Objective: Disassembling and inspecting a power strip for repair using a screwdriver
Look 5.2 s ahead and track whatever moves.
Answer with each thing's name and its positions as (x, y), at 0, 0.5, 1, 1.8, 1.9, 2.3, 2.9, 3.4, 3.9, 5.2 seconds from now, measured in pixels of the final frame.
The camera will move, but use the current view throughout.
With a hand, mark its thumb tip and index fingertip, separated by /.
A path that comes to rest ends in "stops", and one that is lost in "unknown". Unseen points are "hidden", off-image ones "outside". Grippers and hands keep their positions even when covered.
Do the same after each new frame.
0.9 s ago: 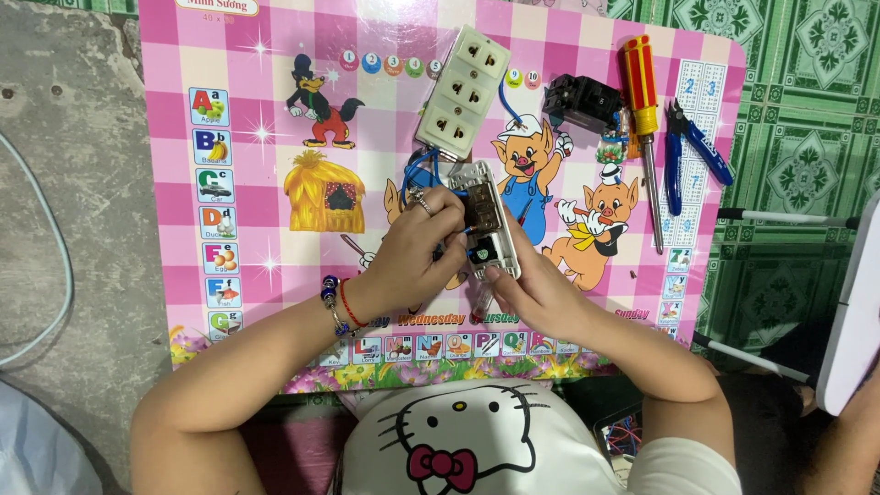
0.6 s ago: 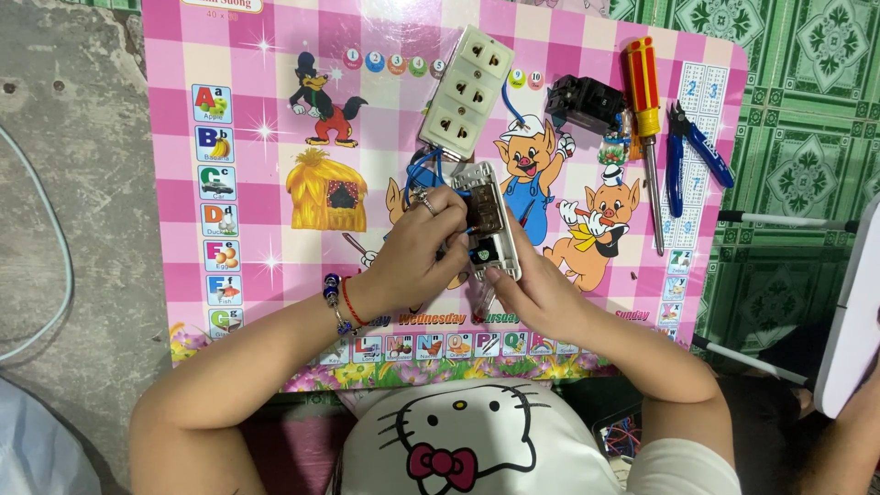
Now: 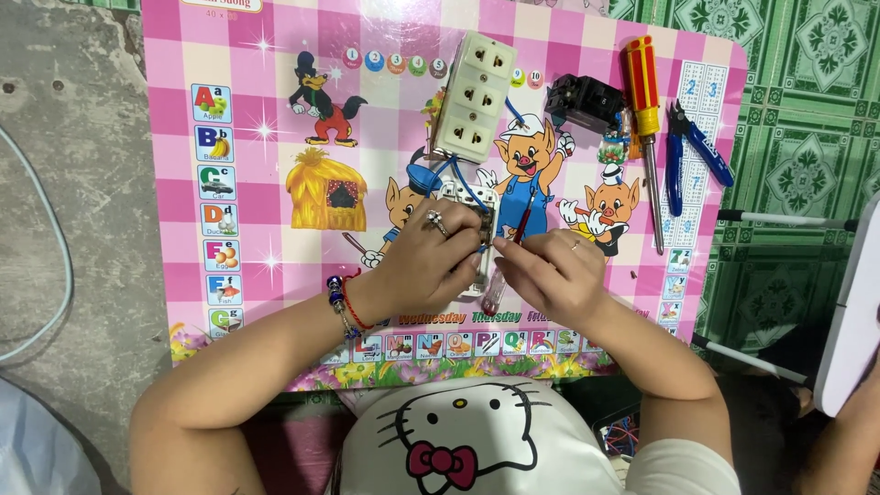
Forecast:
white socket module with brown back: (470, 231) (470, 227) (470, 227) (471, 232) (471, 232) (470, 233) (481, 238) (493, 222) (490, 226) (482, 221)
left hand: (480, 255)/(470, 257) (483, 261)/(477, 257) (483, 265)/(480, 259) (485, 268)/(482, 263) (485, 269)/(482, 263) (486, 268)/(481, 262) (465, 242)/(468, 246) (471, 239)/(463, 249) (472, 243)/(457, 256) (503, 285)/(486, 221)
right hand: (505, 255)/(493, 241) (497, 252)/(492, 246) (497, 250)/(490, 255) (503, 252)/(512, 287) (503, 254)/(517, 287) (503, 253)/(512, 280) (503, 263)/(493, 271) (518, 252)/(524, 256) (508, 258)/(517, 260) (498, 259)/(510, 248)

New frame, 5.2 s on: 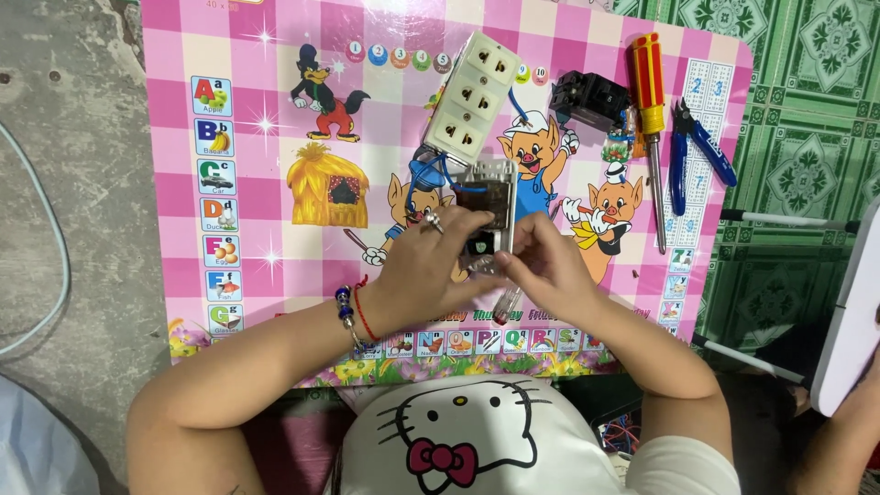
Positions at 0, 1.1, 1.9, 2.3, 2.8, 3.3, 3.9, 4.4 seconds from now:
white socket module with brown back: (485, 217) (480, 195) (467, 187) (471, 189) (474, 189) (474, 190) (482, 203) (482, 201)
cream three-outlet power strip: (472, 98) (476, 81) (471, 70) stops
small dark screw: (637, 272) (637, 272) (635, 273) (634, 274) (636, 280) (581, 243) (583, 189) hidden
left hand: (506, 282)/(490, 218) (464, 228)/(468, 184) (457, 219)/(459, 178) (458, 220)/(462, 179) (462, 221)/(466, 179) (458, 224)/(468, 180) (465, 236)/(472, 187) (469, 238)/(470, 187)
right hand: (501, 256)/(513, 245) (507, 259)/(504, 238) (639, 290)/(641, 269) (626, 283)/(632, 267) (644, 284)/(644, 279) (581, 243)/(582, 242) (600, 198)/(604, 190) (670, 191)/(668, 187)

